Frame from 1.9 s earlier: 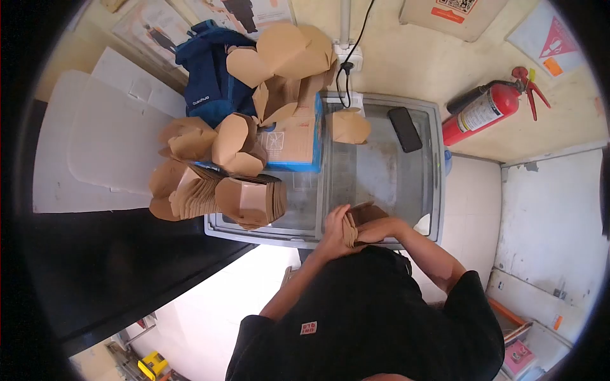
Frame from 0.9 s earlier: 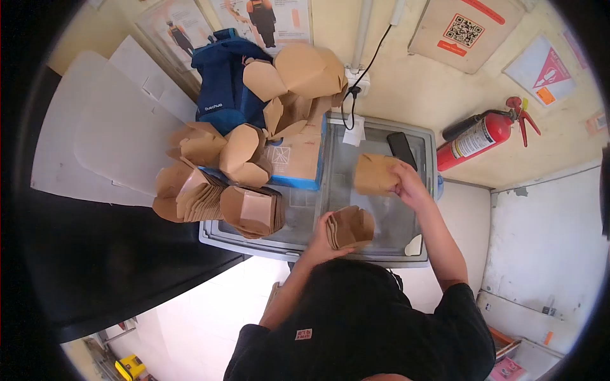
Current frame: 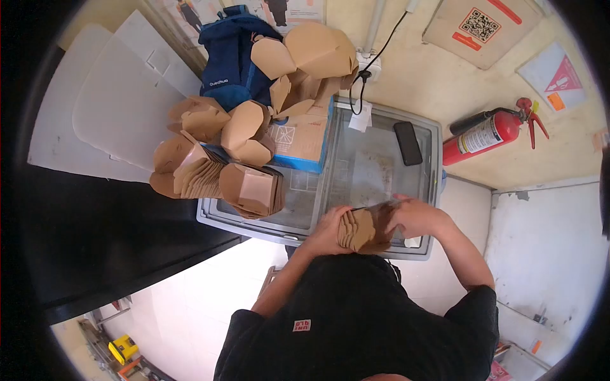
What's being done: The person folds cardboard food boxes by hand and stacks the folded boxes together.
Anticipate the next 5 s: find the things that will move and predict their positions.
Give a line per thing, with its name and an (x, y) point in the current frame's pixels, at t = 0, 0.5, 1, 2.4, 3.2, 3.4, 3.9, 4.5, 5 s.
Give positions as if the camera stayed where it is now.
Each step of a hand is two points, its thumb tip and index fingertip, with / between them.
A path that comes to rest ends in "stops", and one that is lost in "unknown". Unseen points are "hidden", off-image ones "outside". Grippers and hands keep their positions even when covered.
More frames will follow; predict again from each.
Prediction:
stack of nested brown cardboard food boxes: (355, 231) (361, 233) (356, 233) (356, 225) (360, 223) (361, 224) (358, 222) stops
brown cardboard food box: (374, 227) (376, 227) (371, 226) (361, 221) (364, 219) (366, 221) (364, 216) (358, 220) hidden
right hand: (403, 232)/(393, 233) (368, 244)/(368, 239) (364, 246)/(362, 239) (370, 219)/(368, 204) (371, 221)/(378, 216) (378, 217)/(384, 213) (368, 234)/(362, 223) (340, 242)/(340, 240) (341, 240)/(349, 239)

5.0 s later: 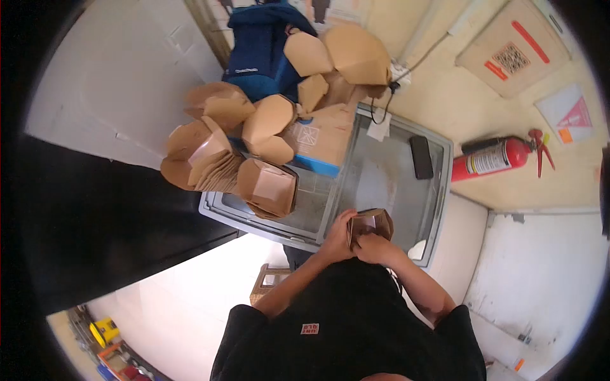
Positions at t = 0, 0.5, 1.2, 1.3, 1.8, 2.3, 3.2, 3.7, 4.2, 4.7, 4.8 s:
stack of nested brown cardboard food boxes: (369, 228) (351, 223) (370, 237) (370, 237) (370, 237) (370, 237) (370, 237) (344, 228) (352, 226) (358, 227) (360, 226)
brown cardboard food box: (270, 129) (270, 129) (369, 192) (367, 200) (392, 208) (402, 214) (429, 224) (368, 229) (367, 223) stops
left hand: (362, 245)/(355, 212) (357, 241)/(335, 206) (360, 259)/(324, 194) (367, 246)/(340, 182) (356, 218)/(361, 185) (384, 223)/(385, 205) (370, 259)/(352, 202) (350, 245)/(348, 218) (354, 247)/(348, 217) (358, 252)/(351, 206) (358, 254)/(352, 202)
right hand: (353, 248)/(359, 247) (285, 158)/(286, 149) (405, 218)/(408, 209) (399, 228)/(402, 219) (403, 241)/(440, 202) (393, 241)/(414, 209) (442, 256)/(433, 250) (400, 235)/(390, 237) (368, 236)/(378, 233) (359, 247)/(364, 239) (359, 247)/(363, 242)

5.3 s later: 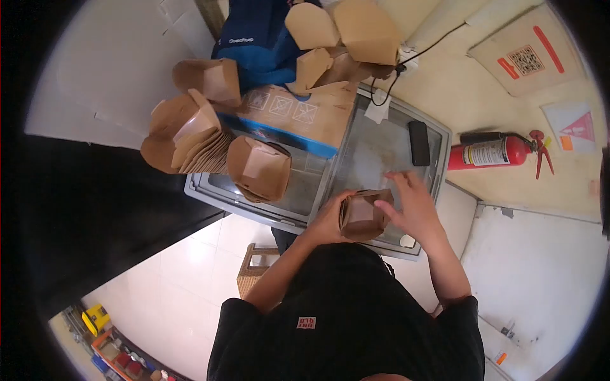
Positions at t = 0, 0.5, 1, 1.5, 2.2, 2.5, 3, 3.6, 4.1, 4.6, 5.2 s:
stack of nested brown cardboard food boxes: (364, 214) (368, 214) (369, 213) (368, 216) (367, 216) (365, 215) (362, 202) (349, 199) (350, 201) (357, 204) (357, 209)
brown cardboard food box: (209, 81) (209, 81) (209, 81) (209, 81) (209, 81) (209, 81) (209, 81) (209, 81) (321, 45) (403, 195) (389, 195)
left hand: (359, 239)/(353, 193) (368, 236)/(353, 189) (359, 237)/(354, 192) (360, 238)/(357, 196) (356, 238)/(355, 196) (359, 237)/(352, 193) (351, 219)/(351, 200) (344, 209)/(328, 181) (353, 224)/(330, 184) (362, 225)/(343, 186) (360, 230)/(350, 198)
right hand: (385, 204)/(389, 185) (388, 213)/(386, 208) (375, 239)/(373, 230) (365, 243)/(371, 240) (360, 232)/(361, 224) (358, 224)/(358, 214) (373, 224)/(398, 180) (285, 114)/(280, 81) (363, 74)/(361, 41) (427, 213)/(428, 180) (411, 206)/(413, 174)

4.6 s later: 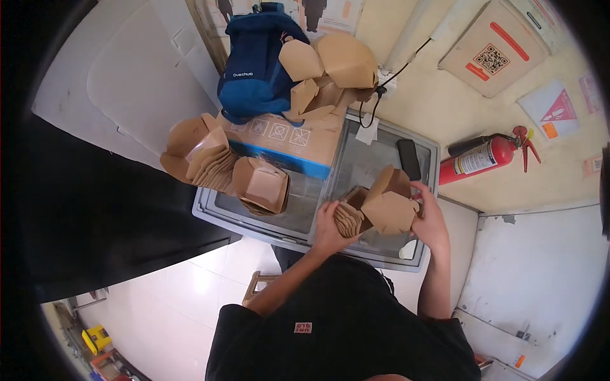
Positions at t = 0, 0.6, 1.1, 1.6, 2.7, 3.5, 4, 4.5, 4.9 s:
brown cardboard food box: (391, 201) (378, 203) (369, 208) (370, 210) (362, 209) (351, 209) hidden hidden hidden
brown cardboard food box: (314, 99) (314, 99) (314, 99) (314, 99) (314, 99) (314, 99) (314, 99) (314, 99) (332, 130)
left hand: (357, 235)/(337, 200) (356, 239)/(343, 209) (359, 238)/(344, 208) (358, 240)/(344, 213) (349, 241)/(335, 206) (350, 233)/(335, 193) (358, 237)/(340, 194) (361, 239)/(338, 198) (360, 240)/(337, 199)
right hand: (415, 215)/(412, 184) (399, 210)/(398, 181) (377, 224)/(367, 210) (359, 236)/(355, 227) (347, 243)/(362, 231) (383, 202)/(374, 192) (365, 204)/(357, 195) (357, 160)/(367, 135) (323, 158)/(322, 149)

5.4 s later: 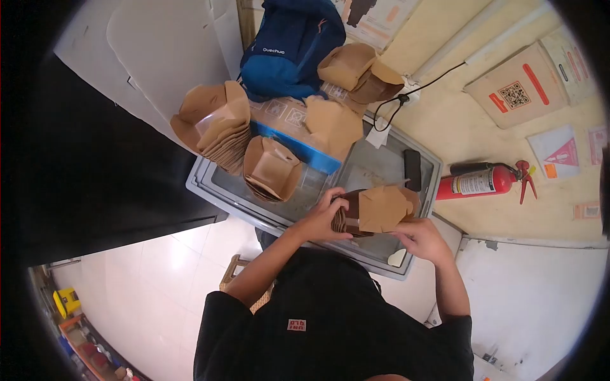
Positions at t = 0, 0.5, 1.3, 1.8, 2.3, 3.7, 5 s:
stack of nested brown cardboard food boxes: (347, 214) (341, 217) (354, 217) (357, 215) (360, 214) (349, 219) (361, 216)
brown cardboard food box: (386, 209) (370, 212) (363, 214) (362, 217) hidden hidden hidden
brown cardboard food box: (333, 126) (333, 126) (333, 126) (333, 126) (311, 143) (372, 213) (367, 217)
right hand: (396, 236)/(387, 229) (366, 231)/(365, 228) (349, 253)/(364, 240) (372, 194)/(373, 182) (298, 133)/(292, 103) (376, 228)/(382, 231) (353, 236)/(358, 238)

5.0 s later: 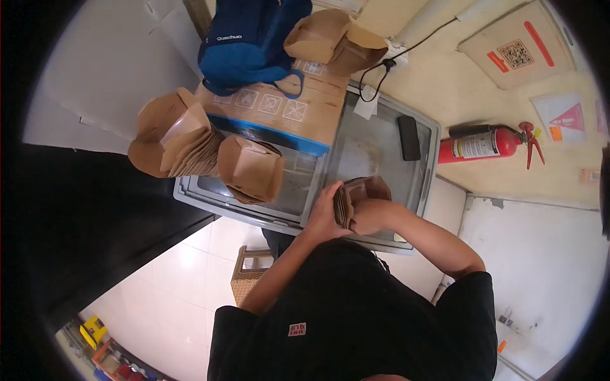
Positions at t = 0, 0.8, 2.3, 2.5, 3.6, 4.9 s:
stack of nested brown cardboard food boxes: (358, 201) (357, 205) (351, 215) (340, 207) (356, 208) (354, 209)
brown cardboard food box: (359, 50) (359, 48) (399, 196) (373, 205) (364, 199) hidden
brown cardboard food box: (317, 36) (317, 36) (317, 36) (317, 36) (317, 36) (317, 98)
left hand: (354, 226)/(341, 184) (354, 229)/(338, 185) (349, 240)/(357, 206) (347, 235)/(346, 203) (356, 237)/(343, 187) (353, 234)/(337, 201)
right hand: (352, 224)/(359, 224) (378, 49)/(379, 38) (417, 234)/(415, 233) (394, 240)/(387, 236) (347, 228)/(348, 226) (330, 146)/(323, 132)

